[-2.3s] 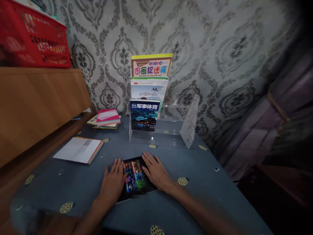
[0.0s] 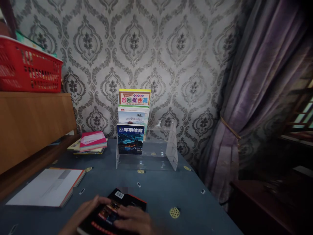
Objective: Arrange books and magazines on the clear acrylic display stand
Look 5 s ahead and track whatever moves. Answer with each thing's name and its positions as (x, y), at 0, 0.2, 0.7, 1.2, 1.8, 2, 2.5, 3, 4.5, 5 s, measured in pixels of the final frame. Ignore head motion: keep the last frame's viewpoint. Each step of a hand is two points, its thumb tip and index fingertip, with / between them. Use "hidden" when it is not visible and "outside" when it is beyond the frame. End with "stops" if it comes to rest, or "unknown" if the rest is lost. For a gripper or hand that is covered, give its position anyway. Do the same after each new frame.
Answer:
red and black book with Great Wall cover: (113, 213) (117, 196) (128, 188) (133, 201) (132, 206) (132, 205) (131, 206) (131, 206) (131, 205) (133, 197)
left hand: (99, 191)/(111, 202) (96, 178)/(106, 191) (116, 171)/(119, 171) (120, 183)/(120, 179) (116, 188)/(120, 185) (116, 188)/(120, 185) (119, 187)/(123, 183) (141, 191)/(146, 186) (123, 184)/(119, 174) (119, 166)/(121, 166)
right hand: outside/(113, 223) (130, 201)/(121, 202) (141, 163)/(133, 168) (141, 170)/(138, 174) (123, 197)/(118, 189) (120, 199)/(120, 184) (141, 181)/(136, 174) (143, 174)/(138, 169) (136, 211)/(136, 187) (146, 176)/(142, 167)

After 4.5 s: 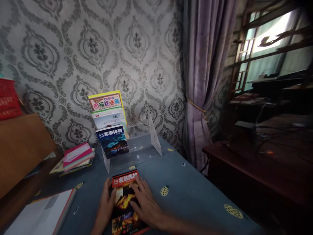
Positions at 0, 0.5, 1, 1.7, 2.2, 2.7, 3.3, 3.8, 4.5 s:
red and black book with Great Wall cover: (127, 201) (124, 193) (119, 192) (119, 194) (120, 194) (120, 191) (119, 187) (118, 181) (113, 168)
left hand: (115, 186)/(111, 178) (104, 171)/(108, 170) (105, 187)/(110, 191) (111, 191)/(111, 194) (111, 191)/(110, 193) (100, 191)/(108, 189) (101, 187)/(106, 187) (101, 182)/(102, 194) (100, 170)/(101, 177)
right hand: (133, 204)/(129, 184) (131, 170)/(129, 163) (129, 188)/(129, 175) (129, 195)/(131, 179) (130, 194)/(133, 177) (132, 190)/(132, 176) (132, 181)/(131, 184) (130, 175)/(132, 182) (126, 164)/(127, 169)

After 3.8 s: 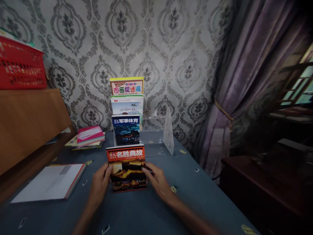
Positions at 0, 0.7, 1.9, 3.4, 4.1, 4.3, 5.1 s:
red and black book with Great Wall cover: (128, 169) (124, 156) (127, 126) (127, 130) stops
left hand: (112, 166)/(111, 177) (112, 154)/(111, 161) (115, 125)/(116, 127) (115, 127)/(115, 131) (116, 128)/(115, 128) stops
right hand: (142, 167)/(141, 174) (138, 155)/(138, 160) (140, 127)/(137, 126) (138, 130)/(138, 134) (139, 131)/(139, 130) stops

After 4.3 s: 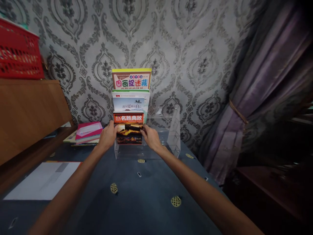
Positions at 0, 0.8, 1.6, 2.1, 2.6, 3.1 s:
left hand: (117, 126)/(116, 126) (117, 124)/(115, 124) (118, 122)/(114, 116) (119, 120)/(119, 105) (120, 104)/(117, 93) (119, 100)/(118, 91)
right hand: (142, 130)/(141, 129) (142, 131)/(141, 130) (141, 127)/(142, 127) (141, 122)/(144, 110) stops

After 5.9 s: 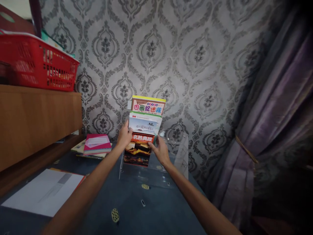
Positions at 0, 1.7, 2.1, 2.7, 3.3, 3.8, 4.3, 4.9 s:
thin white booklet with grey markings: (45, 191) (45, 191) (45, 191) (45, 191) (45, 191) (46, 191) (50, 203) (91, 229)
left hand: (130, 128)/(131, 117) (129, 139)/(127, 131) (129, 140)/(127, 132) (126, 139)/(124, 131) (103, 168)/(103, 159) (74, 193)/(62, 179) (61, 212)/(66, 195) outside/(114, 214)
right hand: (149, 140)/(152, 134) (146, 145)/(152, 137) (147, 146)/(153, 138) (147, 147)/(156, 137) (132, 190)/(129, 181) (125, 206)/(121, 200) (124, 209)/(120, 204) (123, 222)/(115, 209)

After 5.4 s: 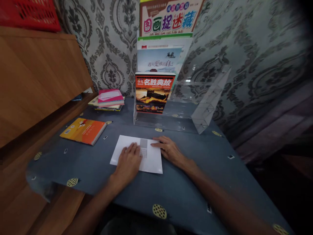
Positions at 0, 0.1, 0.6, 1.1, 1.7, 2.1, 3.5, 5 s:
left hand: (139, 154)/(140, 147) (129, 148)/(130, 141) (121, 145)/(122, 139) (121, 145)/(122, 138) (138, 162)/(139, 150) (135, 168)/(143, 161) (115, 150)/(109, 143) (131, 138)/(136, 135)
right hand: (157, 146)/(150, 146) (157, 147)/(150, 146) (148, 147)/(137, 145) (132, 155)/(135, 140) (146, 153)/(149, 140) (146, 153)/(149, 140) (154, 146)/(152, 147) (139, 158)/(142, 142)

